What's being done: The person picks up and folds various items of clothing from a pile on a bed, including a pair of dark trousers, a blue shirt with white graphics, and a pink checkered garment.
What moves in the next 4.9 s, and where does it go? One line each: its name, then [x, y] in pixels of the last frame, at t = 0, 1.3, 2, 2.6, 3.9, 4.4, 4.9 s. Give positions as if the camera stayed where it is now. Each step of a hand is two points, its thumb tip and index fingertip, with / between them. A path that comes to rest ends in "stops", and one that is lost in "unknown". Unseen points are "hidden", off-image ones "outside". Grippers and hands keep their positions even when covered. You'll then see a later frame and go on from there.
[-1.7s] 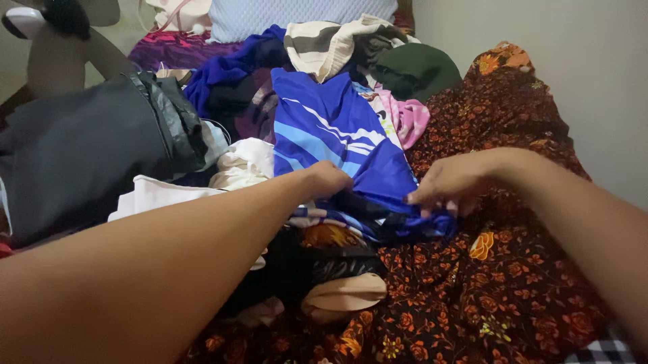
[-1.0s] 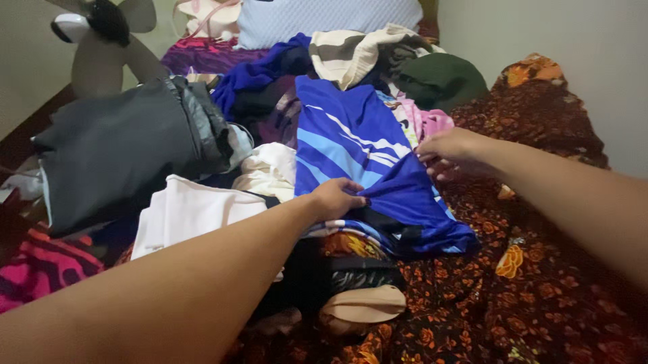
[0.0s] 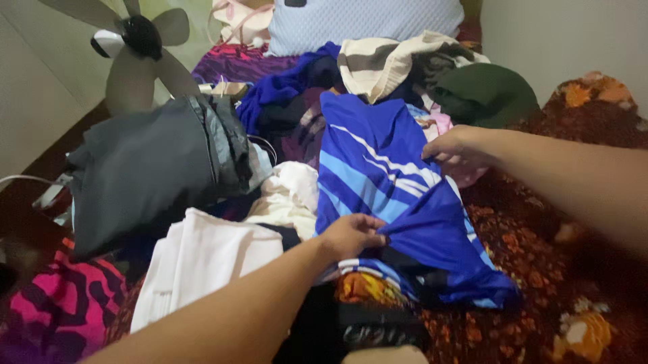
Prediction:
blue shirt with white graphics: [395, 197] [399, 200] [398, 194] [396, 196] [401, 202] [399, 205] [408, 181]
left hand: [384, 242]/[386, 232] [383, 245]/[385, 232] [383, 241]/[385, 231] [385, 238]/[387, 231] [339, 218]/[345, 196] [348, 201]/[352, 180] [337, 188]/[347, 203]
right hand: [424, 154]/[434, 154] [444, 107]/[437, 92] [439, 162]/[446, 165] [468, 189]/[450, 161] [470, 230]/[439, 213] [478, 213]/[457, 196] [470, 169]/[455, 183]

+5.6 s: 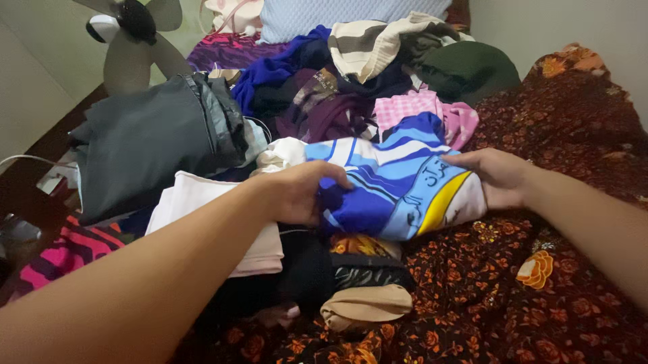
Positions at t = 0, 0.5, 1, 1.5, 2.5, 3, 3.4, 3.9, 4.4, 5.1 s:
blue shirt with white graphics: [393, 184] [394, 187] [397, 188] [397, 184] [402, 184] [394, 181] [392, 183] [390, 179] [401, 128] [385, 124]
left hand: [348, 182]/[354, 193] [345, 178]/[342, 184] [344, 184]/[315, 169] [341, 183]/[315, 168] [346, 192]/[341, 165] [331, 183]/[311, 161] [328, 185]/[310, 164] [336, 178]/[298, 159] [340, 171]/[345, 177] [300, 120]/[358, 143]
right hand: [444, 155]/[428, 175] [432, 157]/[446, 143] [412, 161]/[405, 127] [416, 148]/[406, 136] [423, 147]/[420, 144] [428, 153]/[439, 145] [418, 183]/[422, 201] [432, 161]/[417, 179] [454, 75]/[431, 83] [442, 47]/[406, 48]

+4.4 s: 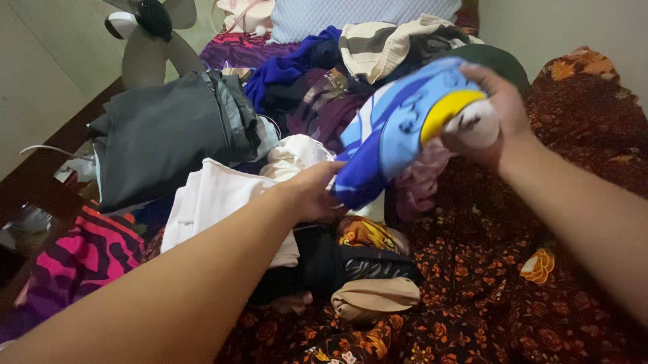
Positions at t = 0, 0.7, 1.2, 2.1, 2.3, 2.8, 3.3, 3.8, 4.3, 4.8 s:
blue shirt with white graphics: [410, 126] [396, 121] [413, 180] [333, 92] [279, 82] [127, 51] [158, 112] [142, 106] stops
left hand: [348, 167]/[352, 174] [312, 116]/[368, 140] [363, 169]/[378, 178] [296, 83]/[311, 95] [239, 80]/[261, 92] [99, 66]/[132, 76] [131, 140]/[82, 133] [189, 129]/[180, 108] stops
right hand: [464, 75]/[440, 83] [454, 47]/[419, 47] [458, 163]/[434, 167] [389, 61]/[365, 94] [342, 52]/[326, 72] [213, 24]/[204, 45] [219, 96]/[230, 73] [193, 124]/[190, 104] stops

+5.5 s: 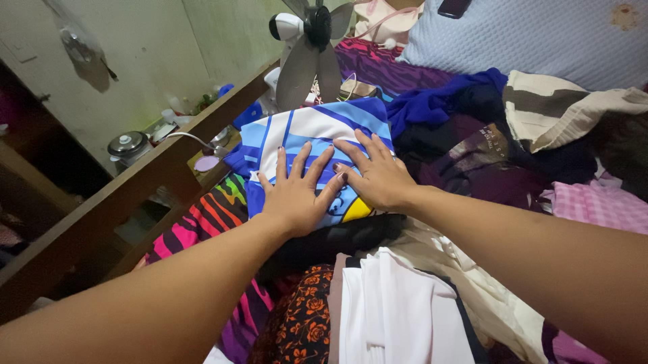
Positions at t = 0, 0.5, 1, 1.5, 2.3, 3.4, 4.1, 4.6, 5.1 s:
blue shirt with white graphics: [314, 159] [313, 159] [314, 157] [327, 156] [317, 167] stops
pink checkered shorts: [602, 206] [602, 206] [602, 206] [602, 206] [602, 206] [634, 264] [565, 320] [542, 304] [562, 309]
dark purple patterned garment: [486, 165] [486, 165] [486, 165] [486, 165] [523, 255] [529, 274] [519, 255] [510, 240] [510, 240]
left hand: [342, 184]/[330, 149] [342, 184]/[329, 149] [343, 184]/[328, 149] [341, 181]/[325, 146] [497, 215]/[504, 171] [501, 292]/[511, 246] [474, 206]/[469, 220] [457, 234]/[460, 248] [472, 210]/[486, 227]
right hand: [340, 172]/[339, 142] [339, 172]/[339, 141] [354, 159]/[346, 139] [476, 217]/[498, 171] [512, 313]/[494, 276] outside/[610, 200] [570, 350]/[527, 341] [636, 254]/[598, 258] [630, 267]/[611, 267]

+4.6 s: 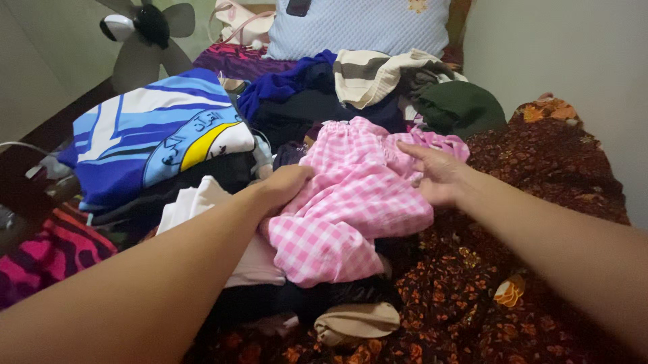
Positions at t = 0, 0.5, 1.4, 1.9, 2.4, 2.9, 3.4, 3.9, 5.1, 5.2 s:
pink checkered shorts: [354, 197] [360, 192] [362, 198] [361, 197] [361, 198] [363, 196] [359, 197] [369, 173] [413, 205] [414, 206]
left hand: [308, 174]/[315, 185] [311, 151]/[328, 163] [315, 141]/[336, 171] [324, 168]/[332, 183] [319, 159]/[335, 169] [323, 147]/[347, 171] [304, 147]/[328, 153] [302, 85]/[328, 79] [311, 171]/[305, 159] [321, 186]/[329, 181]
right hand: [396, 145]/[388, 159] [389, 152]/[382, 156] [343, 194]/[347, 171] [416, 152]/[408, 157] [382, 145]/[384, 151] [325, 232]/[308, 200] [381, 192]/[375, 198] [403, 184]/[396, 180] [459, 209]/[464, 219] [460, 214]/[464, 226]

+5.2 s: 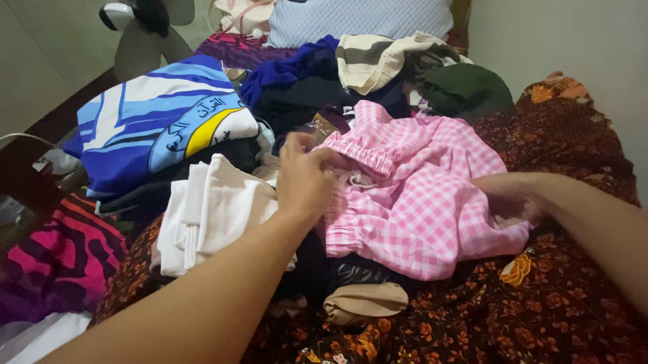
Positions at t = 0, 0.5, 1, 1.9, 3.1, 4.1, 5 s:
pink checkered shorts: [417, 192] [407, 157] [388, 173] [386, 173] [411, 162] [393, 176] [408, 130]
left hand: [324, 173]/[332, 167] [298, 105]/[309, 104] [316, 141]/[282, 147] [311, 143]/[320, 153] [279, 131]/[297, 130] [282, 133]/[301, 133] [253, 102]/[266, 105]
right hand: [464, 199]/[468, 211] [483, 114]/[472, 119] [461, 182]/[453, 194] [459, 192]/[448, 198] [518, 65]/[505, 74] [468, 181]/[479, 190] [553, 40]/[551, 49]

